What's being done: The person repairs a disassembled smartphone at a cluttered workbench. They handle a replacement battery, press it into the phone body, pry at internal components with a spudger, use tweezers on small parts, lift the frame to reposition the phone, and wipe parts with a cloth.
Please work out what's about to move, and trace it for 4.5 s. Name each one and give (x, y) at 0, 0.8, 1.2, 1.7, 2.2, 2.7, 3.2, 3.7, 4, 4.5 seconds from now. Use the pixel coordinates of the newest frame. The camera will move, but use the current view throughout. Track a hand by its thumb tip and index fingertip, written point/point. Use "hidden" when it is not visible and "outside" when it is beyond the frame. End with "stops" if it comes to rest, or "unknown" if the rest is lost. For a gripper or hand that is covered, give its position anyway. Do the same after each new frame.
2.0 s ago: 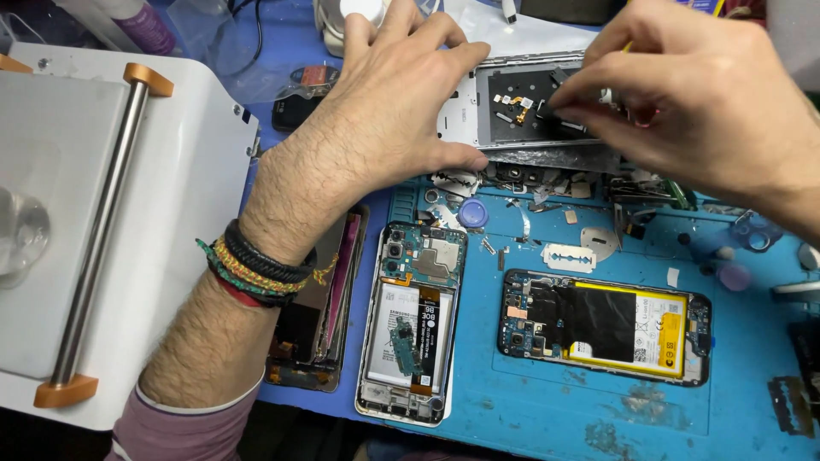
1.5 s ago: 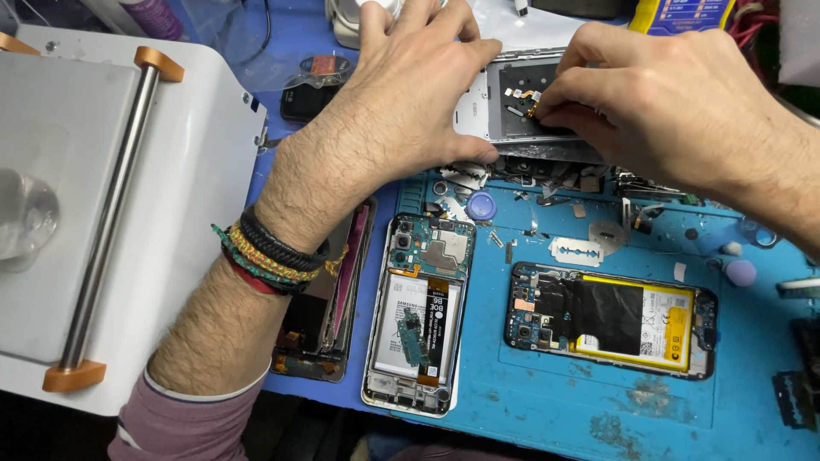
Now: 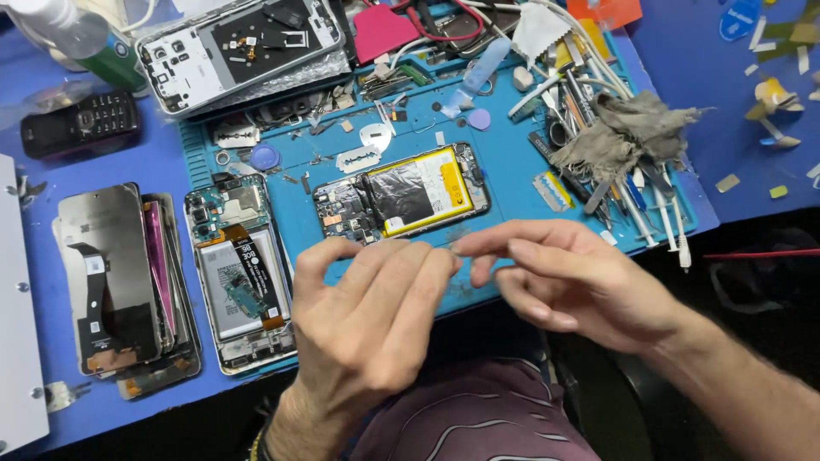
dark precision screwdriver: hidden outside (508, 223) (489, 218) (476, 224) (450, 208) (355, 194) (345, 212) (344, 214) (339, 218)
left hand: (446, 258)/(445, 250) (412, 294)/(409, 287) (418, 280)/(410, 270) (415, 283)/(412, 275) (408, 274)/(398, 270) (372, 251)/(369, 244) (301, 253)/(320, 235) (329, 253)/(324, 263) (328, 258)/(329, 265) (320, 265)/(325, 269)
right hand: (518, 244)/(470, 234) outside (509, 235)/(585, 172) (493, 219)/(562, 171) (468, 225)/(547, 177) (443, 210)/(472, 166) (357, 191)/(333, 155) (349, 214)/(324, 189) (351, 217)/(326, 186) (348, 220)/(325, 196)

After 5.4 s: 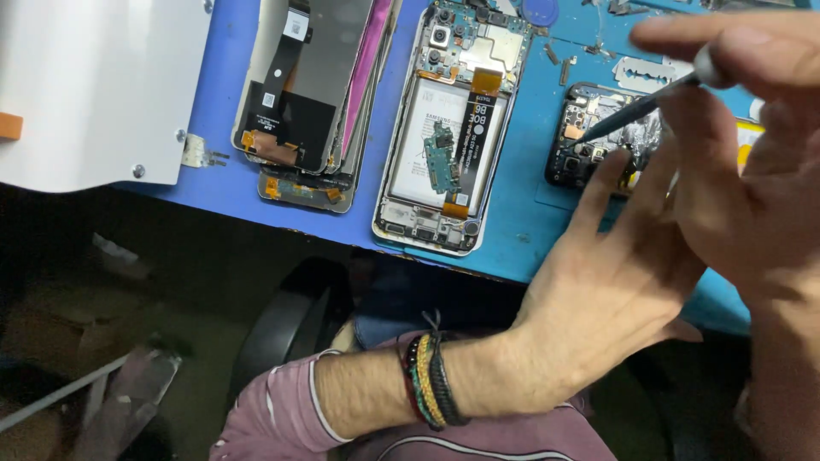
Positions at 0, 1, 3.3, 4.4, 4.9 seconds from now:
opened phone with yellow-edged battery: (644, 141) (633, 134) (706, 185) (742, 182) (772, 177)
dark precision screwdriver: (644, 105) (656, 110) outside hidden outside
left hand: (691, 314)/(712, 199) (738, 333)/(668, 201) (736, 330)/(747, 260) (698, 282)/(681, 146) (664, 211)/(765, 72)
right hand: (674, 88)/(727, 48) (657, 98)/(686, 83) outside/(810, 269) (713, 253)/(748, 198) (684, 259)/(695, 192)

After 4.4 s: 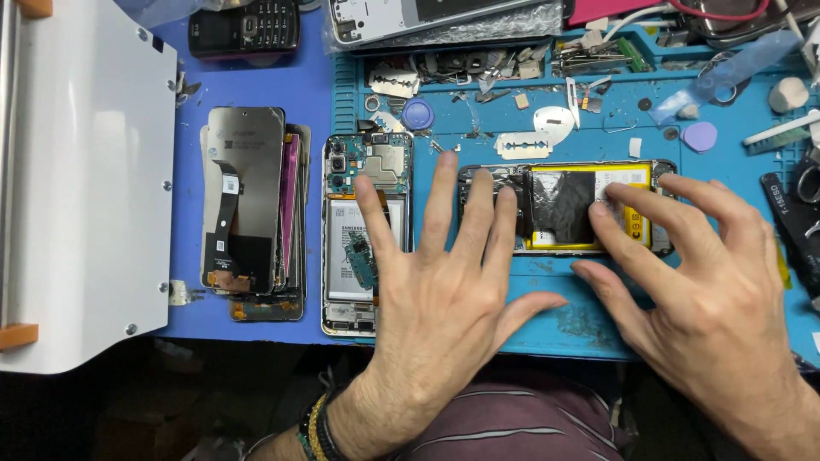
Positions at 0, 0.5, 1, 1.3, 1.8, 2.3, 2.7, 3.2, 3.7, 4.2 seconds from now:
opened phone with yellow-edged battery: (568, 209) (570, 206) (567, 205) (560, 202) (558, 201) (564, 207) (583, 202) (588, 195) (568, 196) (562, 196)
left hand: (566, 301)/(505, 193) (513, 247)/(503, 141) (507, 233)/(490, 174) (507, 236)/(490, 174) (509, 249)/(501, 156) (552, 290)/(510, 173) (591, 309)/(536, 175) (665, 341)/(593, 185) (672, 343)/(625, 192) (644, 328)/(618, 193)
right hand: (591, 267)/(596, 215) (562, 279)/(534, 225) (544, 247)/(540, 189) (533, 238)/(521, 180) (552, 236)/(516, 167) (708, 211)/(734, 133) (700, 307)/(703, 274) (718, 284)/(741, 241) (674, 245)/(668, 186) (634, 264)/(661, 185)

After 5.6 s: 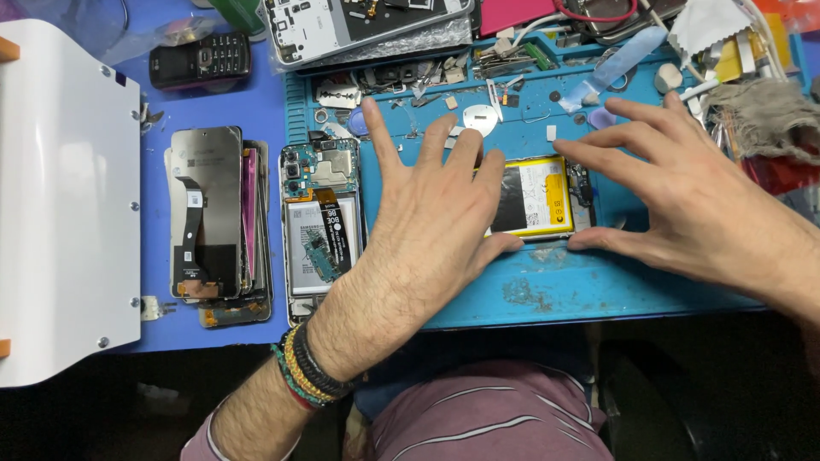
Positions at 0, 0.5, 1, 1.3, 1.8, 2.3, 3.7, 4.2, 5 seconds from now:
opened phone with yellow-edged battery: (507, 200) (504, 217) (501, 223) (501, 230) (505, 243) (507, 244) (508, 251) (511, 243) (499, 252)
left hand: (513, 242)/(490, 165) (513, 262)/(488, 176) (494, 276)/(477, 181) (502, 273)/(480, 196) (503, 291)/(482, 211) (506, 296)/(480, 213) (507, 303)/(483, 219) (510, 296)/(484, 207) (564, 320)/(573, 294)
right hand: (581, 253)/(566, 146) (585, 266)/(566, 177) (596, 268)/(581, 182) (594, 270)/(578, 196) (585, 296)/(570, 196) (577, 286)/(574, 179) (583, 289)/(598, 199) (591, 283)/(580, 203) (510, 20)/outside

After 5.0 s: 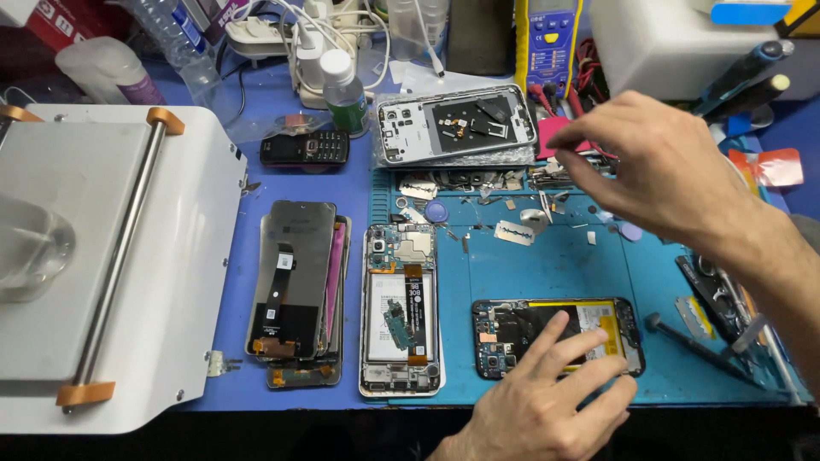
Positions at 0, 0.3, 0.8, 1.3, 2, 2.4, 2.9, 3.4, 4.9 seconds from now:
opened phone with yellow-edged battery: (557, 337) (559, 328) (558, 329) (560, 331) (594, 335) stops
dark precision screwdriver: (702, 350) (702, 350) (702, 350) (702, 350) hidden hidden hidden hidden (735, 331)
small black speaker module: (495, 109) (495, 94) (493, 99) (599, 179) (638, 307) (633, 303) (641, 310) (646, 324) (590, 281)
left hand: (620, 406)/(629, 381) (610, 382)/(612, 372) (616, 384)/(614, 372) (610, 388)/(621, 361) (630, 327)/(614, 329) (606, 313)/(600, 319) (607, 307)/(609, 296) (620, 314)/(627, 298) (577, 278)/(597, 305)
right hand: (571, 161)/(564, 140) (507, 99)/(523, 85) (499, 100)/(514, 95) (605, 202)/(617, 163) (645, 322)/(642, 308) (659, 319)/(658, 290) (675, 351)/(668, 326) (679, 357)/(671, 343) (698, 319)/(696, 293)

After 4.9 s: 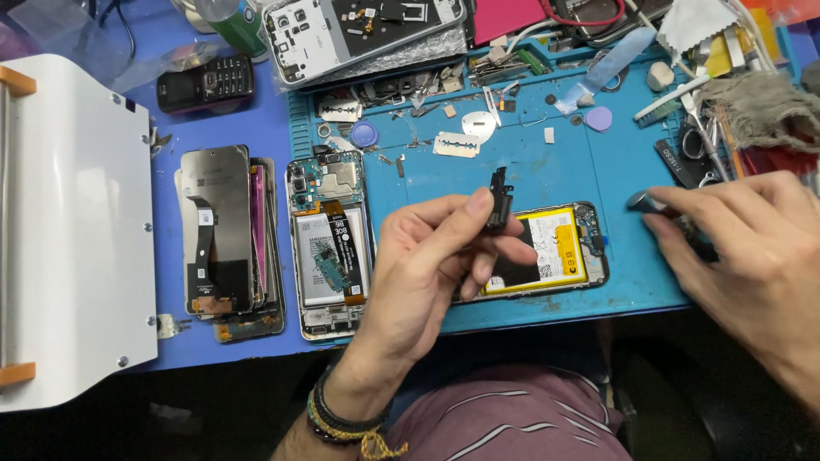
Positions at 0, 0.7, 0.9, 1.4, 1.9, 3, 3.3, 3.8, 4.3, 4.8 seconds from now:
dark precision screwdriver: (688, 230) (711, 223) (711, 223) (711, 223) (711, 223) hidden hidden hidden hidden hidden
small black speaker module: (498, 201) (531, 215) (526, 216) (547, 232) (581, 191) (659, 168) (657, 171) (667, 175) (674, 193) (669, 196)
white and green toothbrush: (670, 99) (670, 99) (670, 99) (676, 98) (705, 176) (684, 204) (681, 202) (688, 193) (683, 188) (685, 194)
left hand: (478, 201)/(511, 228) (519, 233)/(527, 218) (516, 233)/(520, 209) (547, 248)/(547, 225) (582, 210)/(589, 188) (651, 196)/(659, 173) (651, 197)/(662, 177) (657, 199)/(671, 176) (663, 221)/(679, 191) (661, 225)/(678, 198)
right hand: (665, 219)/(661, 190) (799, 178)/(813, 154) outside (720, 89)/(688, 67) (708, 204)/(719, 183) (692, 234)/(694, 220) (687, 231)/(691, 220) (697, 220)/(698, 214) (688, 218)/(695, 210) (688, 225)/(696, 215)

